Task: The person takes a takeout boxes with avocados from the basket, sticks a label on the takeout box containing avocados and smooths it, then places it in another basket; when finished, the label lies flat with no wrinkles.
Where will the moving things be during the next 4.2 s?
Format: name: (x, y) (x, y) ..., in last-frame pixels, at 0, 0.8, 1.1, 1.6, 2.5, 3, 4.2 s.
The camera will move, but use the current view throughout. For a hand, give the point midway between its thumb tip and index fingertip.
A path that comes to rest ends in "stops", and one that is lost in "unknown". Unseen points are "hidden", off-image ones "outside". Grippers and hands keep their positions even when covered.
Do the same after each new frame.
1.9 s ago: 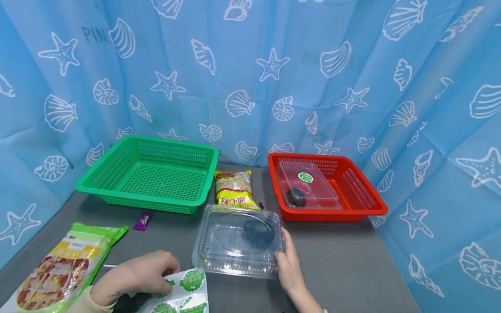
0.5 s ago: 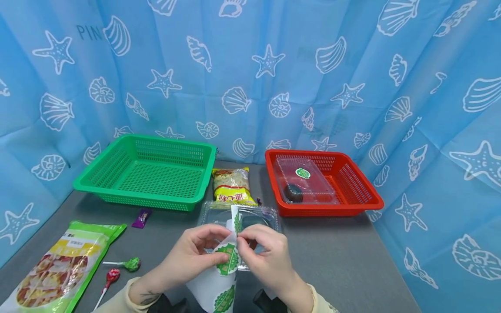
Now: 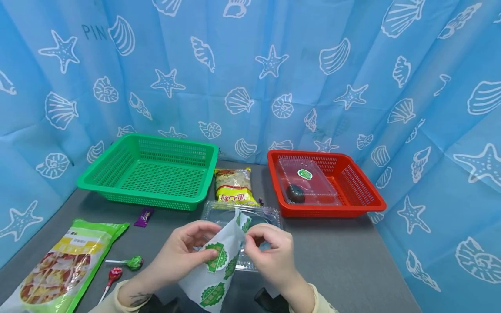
white sheet of green stickers: (215, 263) (161, 270) (155, 282) stops
round green label: (246, 225) (246, 227) (246, 227) (245, 226) (239, 206) (242, 217) (240, 223)
left hand: (223, 241) (150, 253) (142, 280) (140, 263) (241, 210) (240, 219) (234, 237)
right hand: (251, 237) (266, 231) (266, 230) (265, 229) (251, 206) (255, 221) (256, 232)

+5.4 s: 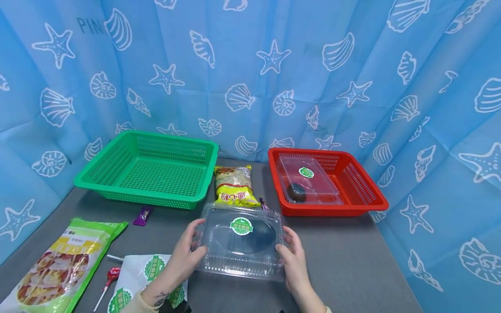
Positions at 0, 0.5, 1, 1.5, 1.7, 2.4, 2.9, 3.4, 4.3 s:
clear takeout box with avocado: (240, 241) (236, 244) (235, 258) (246, 247) (248, 239) (305, 177) (356, 165) (367, 168) (358, 174)
round green label: (241, 226) (237, 225) (241, 236) (254, 223) (256, 218) (311, 164) (363, 154) (371, 158) (364, 162)
left hand: (209, 233) (198, 219) (209, 209) (160, 189) (140, 191) stops
right hand: (285, 235) (295, 229) (279, 240) (291, 238) (293, 234) (350, 186) (397, 177) (405, 182) (396, 177)

